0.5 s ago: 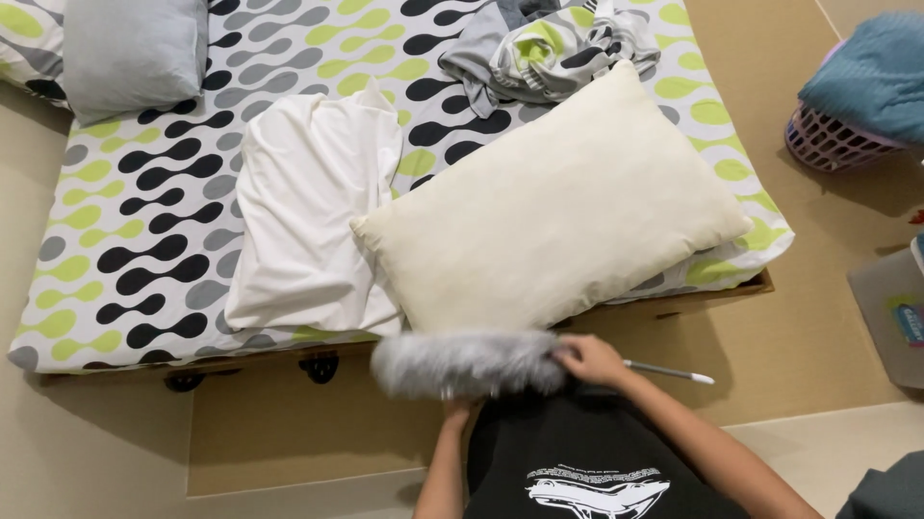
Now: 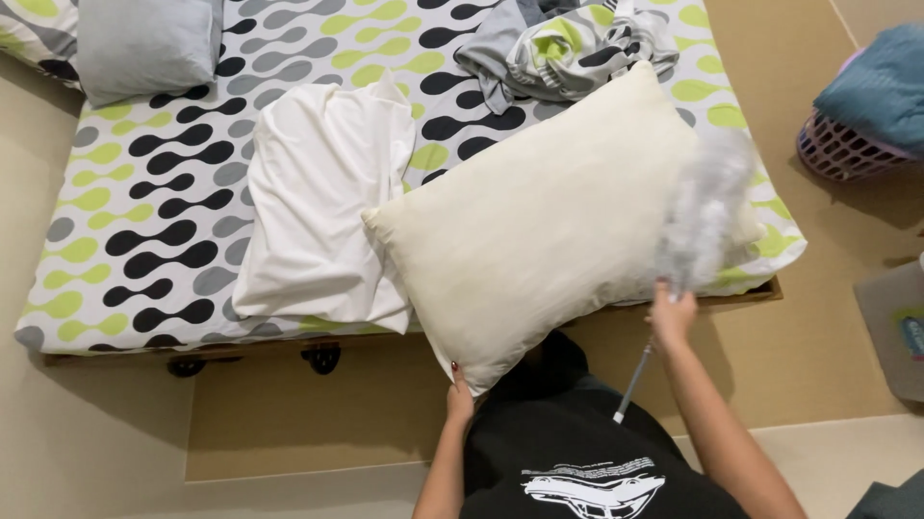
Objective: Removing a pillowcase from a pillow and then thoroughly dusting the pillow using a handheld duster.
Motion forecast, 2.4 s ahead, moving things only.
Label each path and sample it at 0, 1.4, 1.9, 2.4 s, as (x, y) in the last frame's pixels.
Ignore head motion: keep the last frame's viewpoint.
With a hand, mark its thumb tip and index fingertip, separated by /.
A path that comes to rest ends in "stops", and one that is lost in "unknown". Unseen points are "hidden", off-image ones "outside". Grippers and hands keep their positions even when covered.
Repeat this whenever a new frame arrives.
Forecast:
grey fluffy duster: (697, 231) (489, 351) (495, 292) (616, 231)
left hand: (456, 363)/(474, 387) (458, 358)/(471, 385) (450, 361)/(462, 386) (432, 350)/(441, 364)
right hand: (667, 275)/(669, 287) (566, 342)/(567, 329) (572, 339)/(571, 324) (635, 289)/(638, 300)

